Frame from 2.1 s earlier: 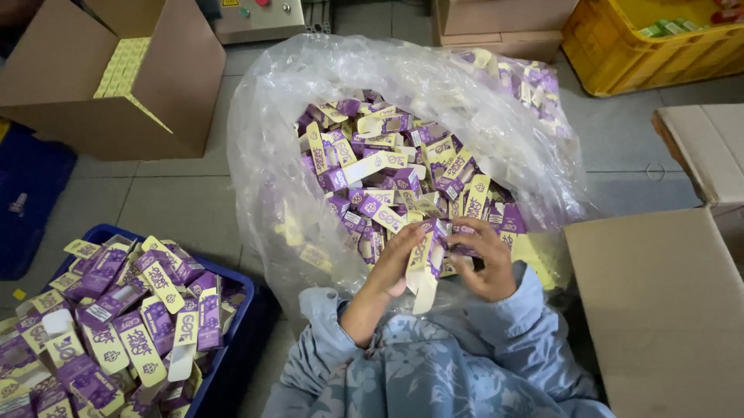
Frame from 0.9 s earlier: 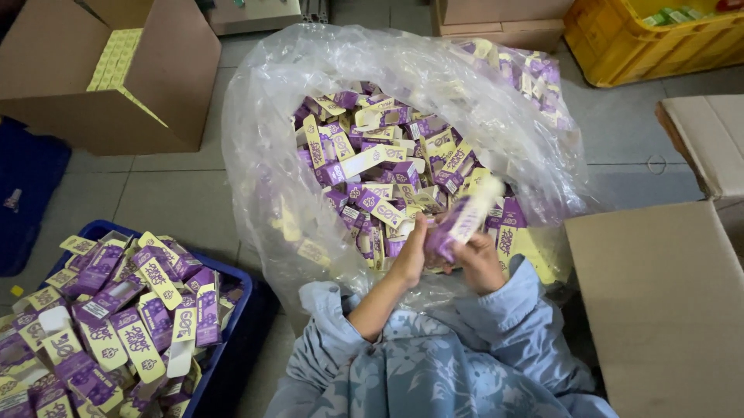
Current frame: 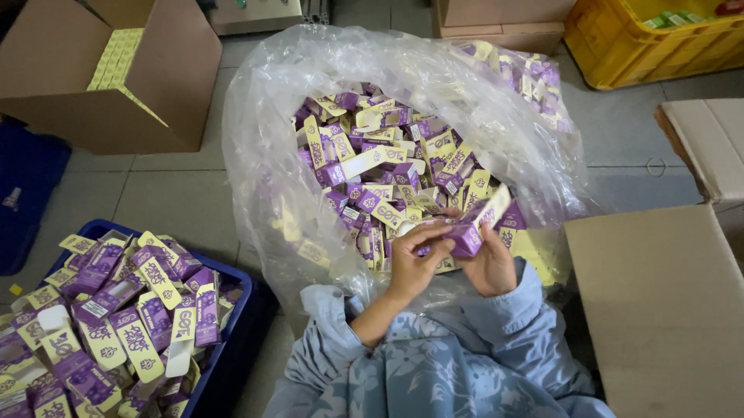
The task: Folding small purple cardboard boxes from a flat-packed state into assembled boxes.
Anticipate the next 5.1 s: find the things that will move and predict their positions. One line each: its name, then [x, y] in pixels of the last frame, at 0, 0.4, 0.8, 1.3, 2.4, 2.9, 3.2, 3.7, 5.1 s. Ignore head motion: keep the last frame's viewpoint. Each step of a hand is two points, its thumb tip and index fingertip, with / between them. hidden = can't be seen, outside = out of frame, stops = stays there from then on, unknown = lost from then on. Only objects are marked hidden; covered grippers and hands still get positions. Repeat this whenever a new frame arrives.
small purple and yellow cardboard box: [477, 225] [474, 224] [473, 233] [407, 181] [317, 133] stops
small purple and yellow cardboard box: hidden hidden hidden hidden [448, 244] [421, 217] [428, 216] [426, 218] [460, 273]
left hand: [454, 242]/[451, 229] [470, 254]/[462, 236] [470, 260]/[458, 235] [398, 200]/[385, 178] [454, 270]/[464, 221] [440, 221]/[428, 212] [441, 229]/[405, 185] [443, 235]/[411, 188] [453, 291]/[453, 236]
right hand: [489, 220]/[458, 209] [485, 225]/[451, 217] [467, 244]/[465, 256] [467, 281]/[457, 217] [466, 253]/[458, 254] [422, 245]/[425, 245] [420, 246]/[426, 223] [419, 249]/[447, 210] [462, 274]/[472, 246]

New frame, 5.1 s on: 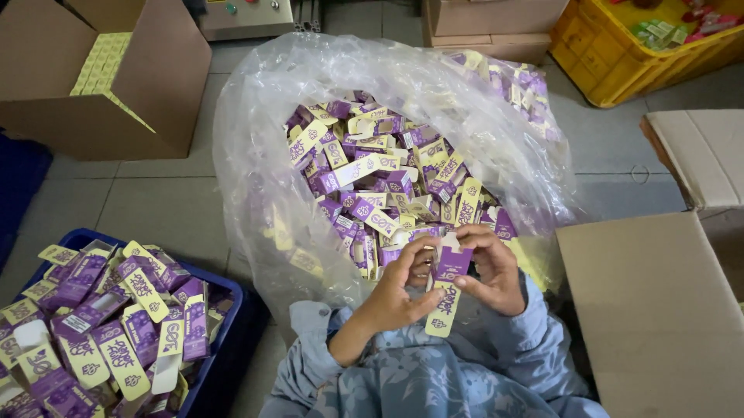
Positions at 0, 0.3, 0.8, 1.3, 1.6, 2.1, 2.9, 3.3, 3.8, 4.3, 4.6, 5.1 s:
small purple and yellow cardboard box: [449, 279] [450, 280] [448, 278] [446, 279] [446, 268] [433, 244] [435, 248] [437, 252] [438, 251] [437, 251] [432, 244] [424, 244]
left hand: [442, 296]/[441, 242] [446, 297]/[441, 247] [443, 293]/[454, 250] [442, 289]/[448, 249] [462, 284]/[448, 235] [439, 255]/[428, 215] [442, 257]/[437, 224] [440, 259]/[440, 228] [440, 259]/[440, 226] [440, 261]/[439, 225] [440, 259]/[428, 220] [436, 262]/[428, 226]
right hand: [451, 279]/[460, 251] [463, 264]/[478, 260] [456, 269]/[455, 262] [454, 269]/[457, 256] [449, 253]/[458, 246] [435, 245]/[438, 232] [444, 244]/[443, 235] [448, 251]/[445, 237] [447, 245]/[444, 236] [447, 249]/[441, 244] [437, 258]/[436, 235] [437, 263]/[442, 236]

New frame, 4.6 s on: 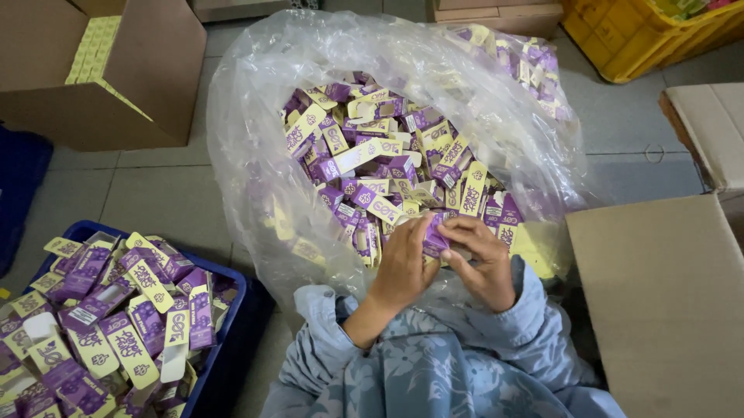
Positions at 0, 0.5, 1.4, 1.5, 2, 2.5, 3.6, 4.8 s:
small purple and yellow cardboard box: [436, 236] [428, 236] [439, 243] [437, 234] [467, 210] [461, 222] [456, 232] [454, 240]
left hand: [445, 251]/[431, 211] [440, 255]/[431, 217] [419, 219]/[442, 226] [415, 220]/[436, 227] [428, 229]/[431, 207] [442, 244]/[435, 224] [450, 242]/[444, 230] [452, 256]/[451, 247]
right hand: [441, 250]/[440, 226] [442, 254]/[446, 227] [434, 252]/[443, 229] [430, 252]/[455, 218] [451, 229]/[443, 225] [459, 232]/[448, 230] [475, 212]/[428, 220] [481, 222]/[441, 229]

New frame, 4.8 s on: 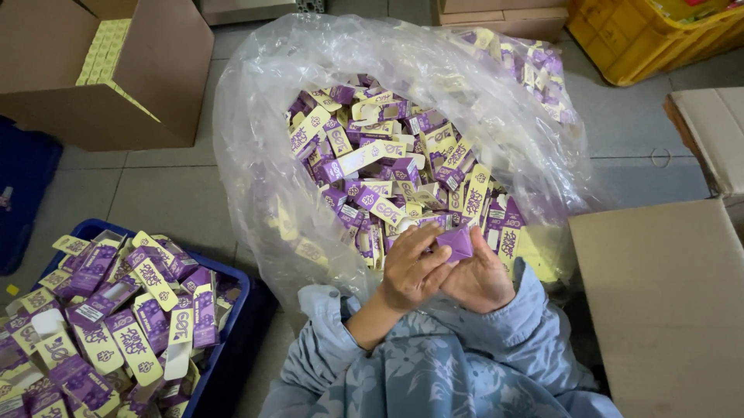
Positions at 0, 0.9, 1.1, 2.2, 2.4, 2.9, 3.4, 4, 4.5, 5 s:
small purple and yellow cardboard box: [456, 242] [310, 107] [332, 125] stops
small purple and yellow cardboard box: hidden hidden [519, 244] [418, 231] [417, 227] [422, 227] [444, 242] [453, 243] [445, 251] [441, 257]
left hand: [453, 257]/[452, 248] [365, 165]/[304, 138] [428, 237]/[389, 191] [439, 239]/[430, 237] [434, 227]/[426, 231] [441, 240]/[414, 199] [460, 265]/[429, 209] [464, 263]/[452, 227] [464, 271]/[443, 223] [455, 269]/[435, 229]
right hand: [483, 224]/[443, 231] [481, 247]/[500, 232] [499, 252]/[541, 228] [417, 263]/[428, 256] [418, 257]/[432, 261] [424, 270]/[444, 214] [444, 251]/[455, 226] [446, 247]/[480, 209] [446, 256]/[472, 225] [444, 261]/[446, 250]

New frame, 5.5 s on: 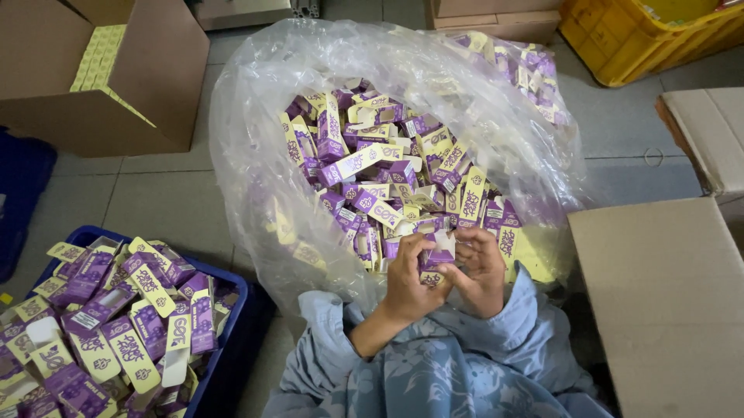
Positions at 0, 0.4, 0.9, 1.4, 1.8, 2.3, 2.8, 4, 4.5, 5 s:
small purple and yellow cardboard box: [436, 258] [439, 259] [446, 252] [439, 250] [443, 260] [447, 264] [453, 266] [448, 265] [429, 260] [437, 256]
left hand: [451, 265]/[434, 243] [451, 271]/[440, 248] [448, 259]/[440, 230] [451, 262]/[438, 233] [446, 266]/[445, 238] [446, 267]/[451, 240] [452, 277]/[464, 253] [448, 271]/[453, 241] [427, 231]/[448, 244] [437, 217]/[456, 242]
right hand: [439, 265]/[462, 231] [437, 269]/[447, 233] [441, 255]/[452, 242] [434, 257]/[448, 229] [452, 249]/[450, 238] [462, 258]/[457, 242] [462, 264]/[462, 244] [459, 252]/[458, 243] [444, 240]/[439, 225] [451, 233]/[451, 235]

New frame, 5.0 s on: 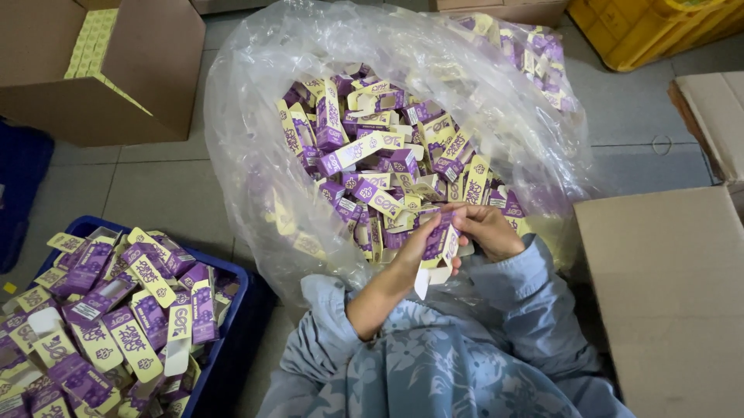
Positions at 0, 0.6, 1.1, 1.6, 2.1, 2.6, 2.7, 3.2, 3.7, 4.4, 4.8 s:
small purple and yellow cardboard box: [438, 245] [441, 264] [453, 253] [452, 257] [435, 243] [448, 253] [456, 250] [442, 241] [476, 221] [477, 232] [474, 229]
left hand: [439, 206]/[458, 232] [456, 213]/[460, 214] [468, 273]/[472, 222] [466, 277]/[470, 218] [414, 208]/[451, 223] [432, 218]/[458, 229] [433, 219]/[457, 226] [415, 219]/[445, 209] [429, 225]/[448, 227] [454, 248]/[448, 225] [461, 251]/[450, 233]
right hand: [453, 222]/[453, 224] [465, 238]/[464, 228] [457, 274]/[458, 247] [465, 272]/[466, 244] [453, 252]/[429, 227] [446, 262]/[443, 233] [452, 261]/[452, 230] [461, 270]/[466, 254] [442, 252]/[454, 245] [486, 236]/[437, 224] [487, 235]/[450, 226]

